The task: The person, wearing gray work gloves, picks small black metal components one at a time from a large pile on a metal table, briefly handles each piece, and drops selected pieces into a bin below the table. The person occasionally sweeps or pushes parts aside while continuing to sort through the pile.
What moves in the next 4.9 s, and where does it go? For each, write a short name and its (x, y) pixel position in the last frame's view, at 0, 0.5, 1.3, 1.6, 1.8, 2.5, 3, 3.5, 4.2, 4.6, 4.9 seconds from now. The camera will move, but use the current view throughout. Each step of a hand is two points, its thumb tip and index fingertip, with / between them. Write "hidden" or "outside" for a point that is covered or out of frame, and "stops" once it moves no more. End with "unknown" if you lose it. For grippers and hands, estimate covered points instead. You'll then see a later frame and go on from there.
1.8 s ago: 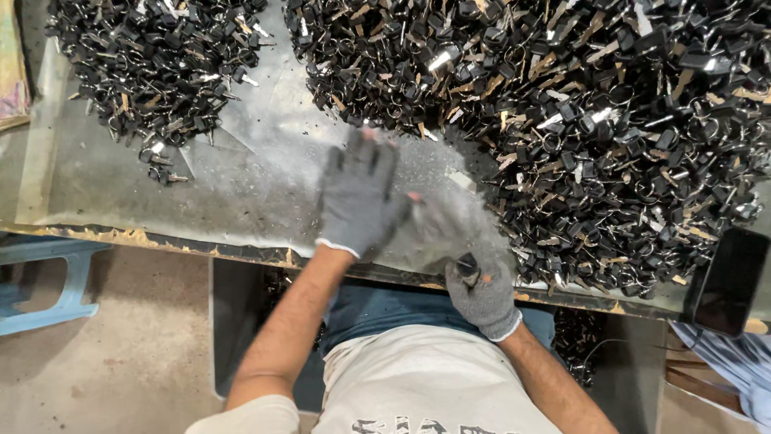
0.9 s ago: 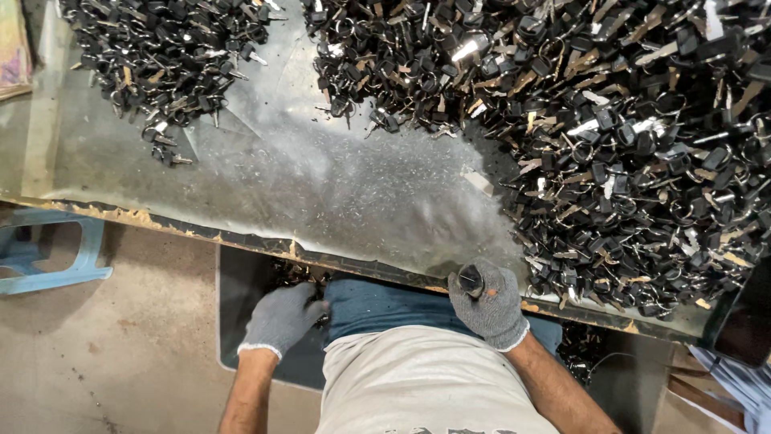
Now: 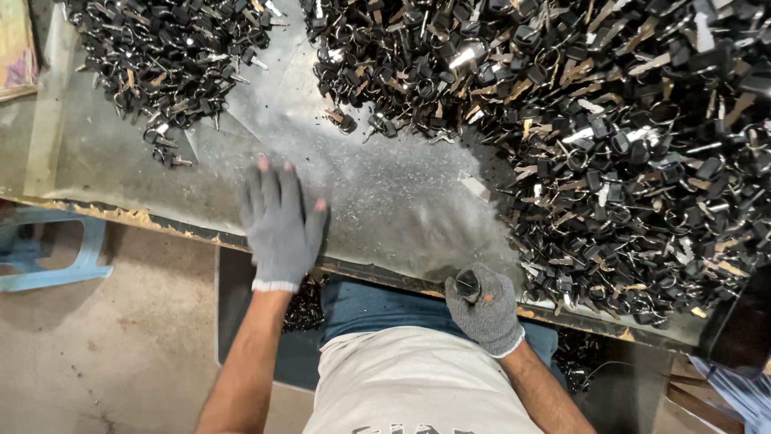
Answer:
small dark metal hand tool: (466, 285) (462, 285) (462, 281) (461, 282) (455, 281) (452, 283) (456, 293) (470, 280) (465, 251) (451, 232) (454, 235)
black-headed keys on a ring: hidden hidden hidden hidden hidden hidden hidden (455, 265) (446, 214) (452, 213) (453, 215)
left hand: (320, 201)/(284, 165) (365, 188)/(313, 137) (358, 211)/(306, 156) (259, 236)/(199, 213) (272, 237)/(234, 216) (385, 119)/(329, 74) (501, 160)/(480, 135) (436, 273)/(459, 254) (433, 233)/(435, 212) stops
right hand: (449, 281)/(460, 280) (445, 282)/(461, 268) (445, 278)/(460, 268) (444, 279)/(460, 268) (440, 278)/(458, 263) (439, 284)/(456, 270) (441, 289)/(456, 287) (455, 280)/(469, 260) (461, 258)/(481, 220) (459, 246)/(470, 222) (461, 244)/(471, 231)

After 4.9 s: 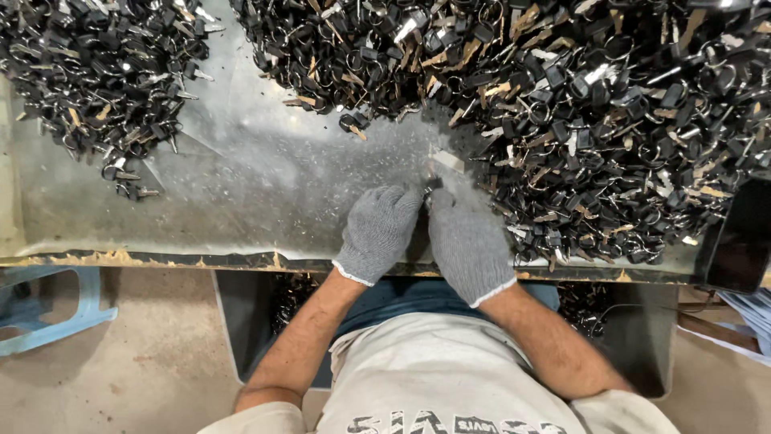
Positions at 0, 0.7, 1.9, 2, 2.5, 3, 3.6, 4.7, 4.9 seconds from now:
left hand: (410, 211)/(417, 189) (425, 203)/(425, 187) (414, 206)/(417, 188) (417, 203)/(420, 188) (415, 210)/(411, 179) (407, 206)/(421, 182) (407, 213)/(413, 196) (412, 219)/(412, 203) (413, 221)/(414, 204)
right hand: (444, 216)/(452, 201) (441, 235)/(450, 222) (444, 217)/(452, 209) (447, 211)/(455, 196) (443, 214)/(451, 198) (423, 220)/(435, 207) (428, 218)/(436, 206) (446, 216)/(451, 206) (434, 221)/(444, 198)

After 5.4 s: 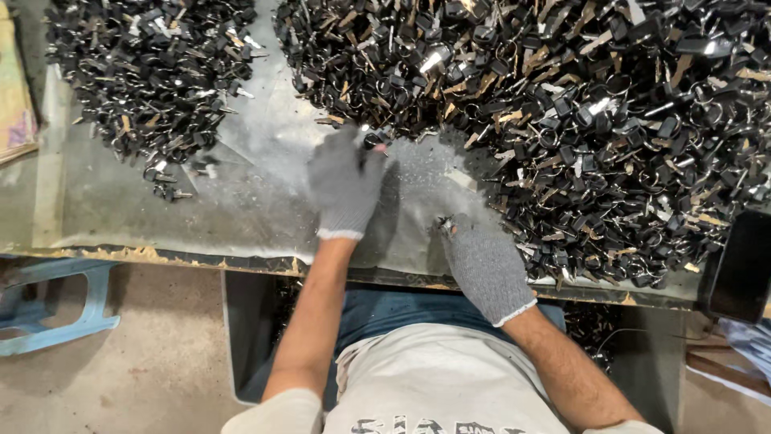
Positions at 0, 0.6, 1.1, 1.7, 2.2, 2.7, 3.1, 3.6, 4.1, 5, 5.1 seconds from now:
small dark metal hand tool: (445, 224) (455, 231) (458, 228) (460, 225) (458, 219) (461, 218) (463, 217) (457, 225) (451, 233) (446, 216) (448, 215)
black-headed keys on a ring: (373, 139) (434, 214) (450, 205) (444, 211) (443, 209) (448, 215) (447, 213) (443, 223) (437, 223) (435, 204) (438, 204)
left hand: (373, 155)/(355, 140) (428, 225)/(428, 204) (431, 227)/(439, 210) (429, 233)/(430, 213) (431, 232)/(435, 214) (427, 234)/(437, 215) (430, 233)/(426, 218) (427, 237)/(433, 216) (425, 237)/(422, 218) (432, 227)/(436, 208) (433, 226)/(436, 207)
right hand: (449, 240)/(464, 229) (456, 239)/(463, 196) (461, 235)/(463, 223) (459, 243)/(466, 200) (460, 233)/(464, 201) (458, 243)/(464, 227) (453, 227)/(464, 208) (458, 248)/(464, 239) (443, 245)/(452, 230) (457, 228)/(465, 220) (458, 228)/(465, 217)

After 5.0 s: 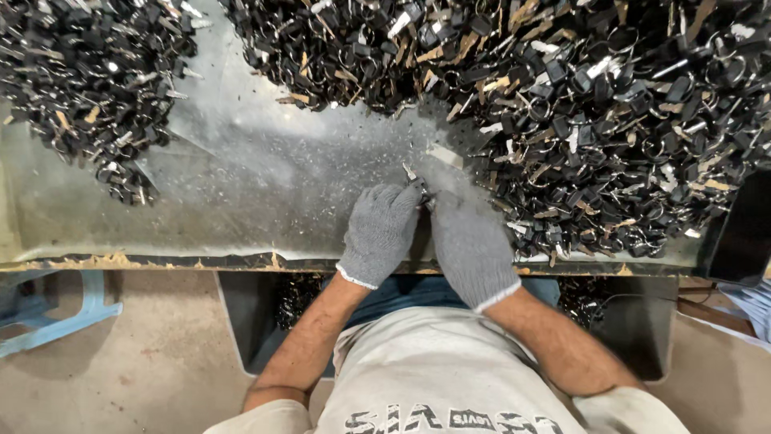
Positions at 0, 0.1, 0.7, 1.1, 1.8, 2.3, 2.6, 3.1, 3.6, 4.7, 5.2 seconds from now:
small dark metal hand tool: (429, 201) (431, 200) (444, 193) (442, 200) (438, 210) (457, 201) (441, 227) (437, 208) (442, 218) (440, 204) (440, 210)
black-headed keys on a ring: (418, 184) (421, 184) (425, 193) (431, 204) (218, 179) hidden hidden hidden hidden hidden hidden
black-headed keys on a ring: hidden hidden hidden hidden hidden hidden (422, 194) (425, 195) (412, 193) (426, 182) (432, 178)
left hand: (415, 212)/(418, 192) (416, 212)/(417, 191) (414, 215)/(407, 193) (415, 223)/(410, 219) (397, 172)/(391, 162) (457, 210)/(451, 182) (412, 213)/(407, 190) (411, 214)/(412, 197) (413, 216)/(390, 178) (414, 212)/(415, 195) (411, 213)/(424, 193)
right hand: (441, 214)/(450, 204) (442, 214)/(450, 201) (439, 214)/(441, 196) (446, 227)/(446, 200) (441, 226)/(455, 208) (459, 237)/(468, 214) (442, 229)/(449, 182) (437, 218)/(448, 215) (444, 231)/(443, 184) (445, 219)/(450, 207) (442, 225)/(447, 215)

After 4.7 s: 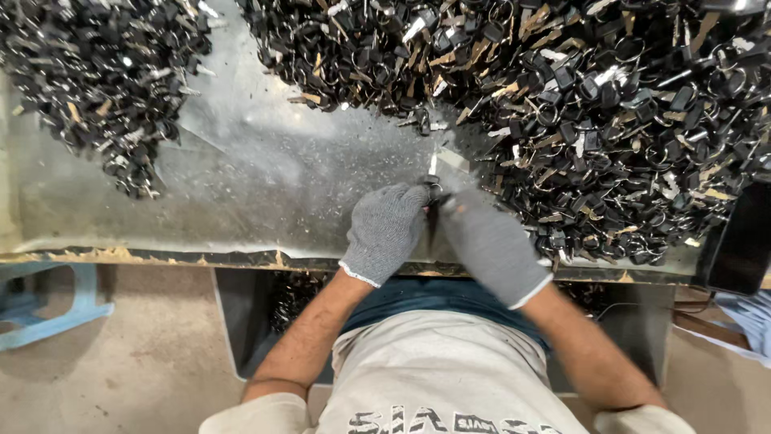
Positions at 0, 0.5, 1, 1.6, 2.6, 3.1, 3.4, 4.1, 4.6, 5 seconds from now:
small dark metal hand tool: (447, 205) (446, 211) (446, 218) (444, 207) (450, 228) (449, 217) (435, 202) (441, 206) (445, 209) (449, 213)
black-headed keys on a ring: (431, 186) (437, 182) (439, 196) (437, 196) (197, 187) stops
black-headed keys on a ring: hidden hidden hidden hidden (452, 184) (437, 192) (434, 186) (438, 185) (443, 191) (428, 187)
left hand: (421, 212)/(423, 195) (418, 213)/(432, 193) (421, 221)/(416, 214) (419, 211)/(410, 211) (429, 210)/(443, 182) (425, 208)/(416, 174) (421, 203)/(425, 189) (426, 207)/(430, 193) (424, 212)/(422, 198) (420, 212)/(432, 193)
right hand: (451, 220)/(457, 208) (448, 225)/(453, 216) (453, 233)/(456, 194) (454, 226)/(456, 209) (452, 247)/(461, 192) (447, 232)/(455, 217) (448, 217)/(455, 197) (452, 216)/(459, 199) (451, 221)/(458, 215) (450, 221)/(455, 194)

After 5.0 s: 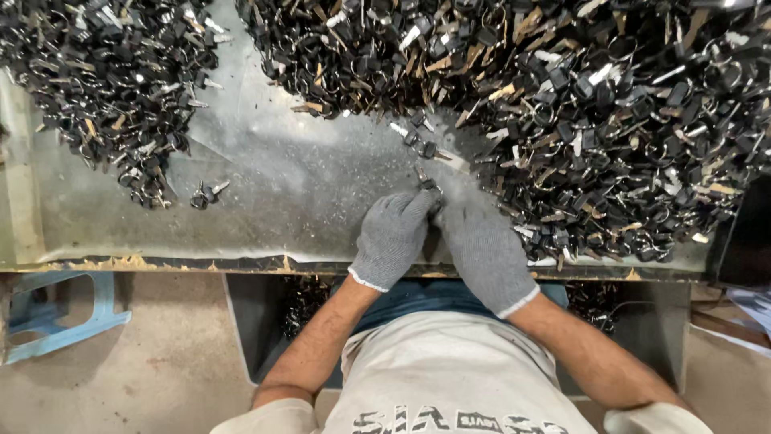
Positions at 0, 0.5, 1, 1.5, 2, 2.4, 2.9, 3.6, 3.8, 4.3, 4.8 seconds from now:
small dark metal hand tool: (451, 214) (456, 220) (448, 226) (460, 218) (459, 199) (455, 205) (451, 212) (450, 207) (457, 210) (468, 205) (458, 210)
black-headed keys on a ring: (429, 189) (443, 215) (438, 205) (449, 196) (446, 193) (437, 197) (437, 198) (441, 207) (443, 208) (448, 200) (372, 196)
left hand: (422, 213)/(433, 195) (424, 223)/(421, 213) (422, 226)/(409, 226) (424, 212)/(431, 186) (419, 212)/(423, 188) (423, 214)/(427, 187) (427, 219)/(423, 211) (429, 226)/(428, 216) (429, 225)/(424, 218) (430, 224)/(424, 215) (387, 210)/(380, 208)
right hand: (451, 221)/(454, 195) (460, 233)/(452, 188) (450, 238)/(453, 235) (460, 227)/(475, 214) (455, 219)/(459, 215) (457, 220)/(466, 205) (461, 226)/(464, 209) (460, 224)/(465, 213) (454, 225)/(461, 213) (468, 225)/(477, 221) (454, 220)/(467, 202)

